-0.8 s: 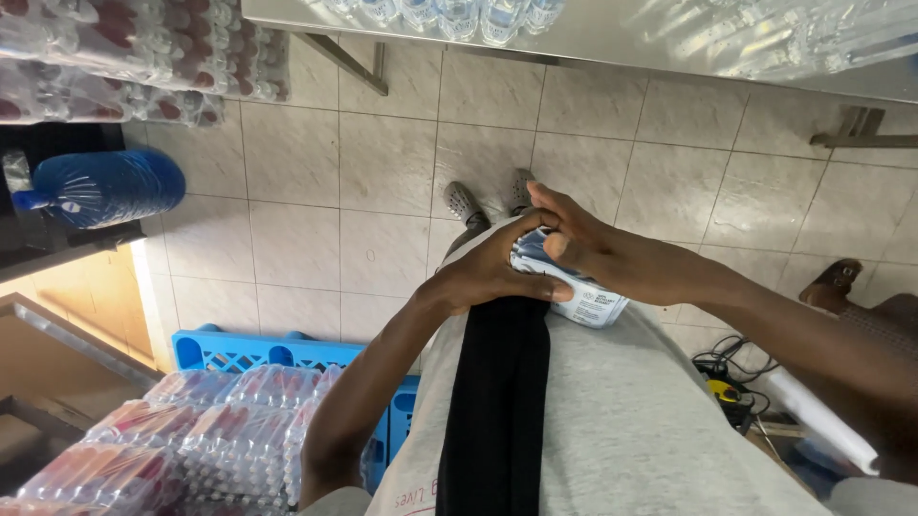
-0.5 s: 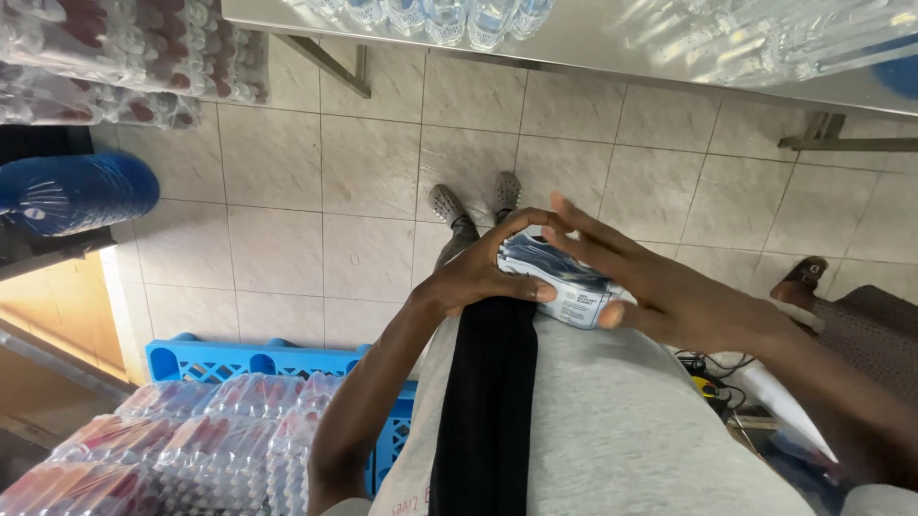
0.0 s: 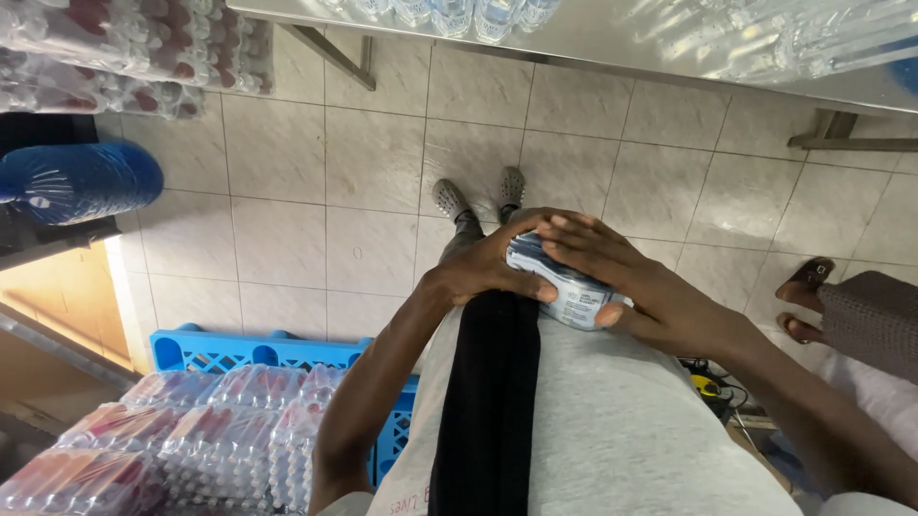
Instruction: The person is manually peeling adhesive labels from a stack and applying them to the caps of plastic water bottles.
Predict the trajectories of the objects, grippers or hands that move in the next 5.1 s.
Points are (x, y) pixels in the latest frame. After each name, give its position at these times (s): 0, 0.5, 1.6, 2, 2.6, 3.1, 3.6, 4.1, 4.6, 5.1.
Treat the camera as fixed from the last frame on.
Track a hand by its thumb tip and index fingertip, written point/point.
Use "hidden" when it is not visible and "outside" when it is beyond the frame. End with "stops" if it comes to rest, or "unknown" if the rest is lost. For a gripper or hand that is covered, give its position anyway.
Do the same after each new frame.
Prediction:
stack of blue and white labels: (559, 280) (560, 261) (521, 265) (515, 276) (522, 288) (527, 248) (524, 271) (524, 299) (562, 276) (673, 214)
left hand: (552, 296)/(587, 223) (553, 282)/(571, 209) (459, 236)/(529, 236) (515, 216)/(566, 269) (538, 242)/(596, 246) (540, 242)/(573, 242) (540, 298)/(564, 280) (520, 340)/(553, 320) (566, 327)/(579, 318) (675, 252)/(696, 242)
right hand: (590, 321)/(544, 248) (569, 309)/(573, 216) (552, 279)/(545, 248) (549, 271)/(526, 250) (553, 280)/(529, 260) (550, 244)/(521, 210) (551, 285)/(505, 214) (529, 349)/(496, 232) (582, 318)/(553, 214) (693, 235)/(691, 126)

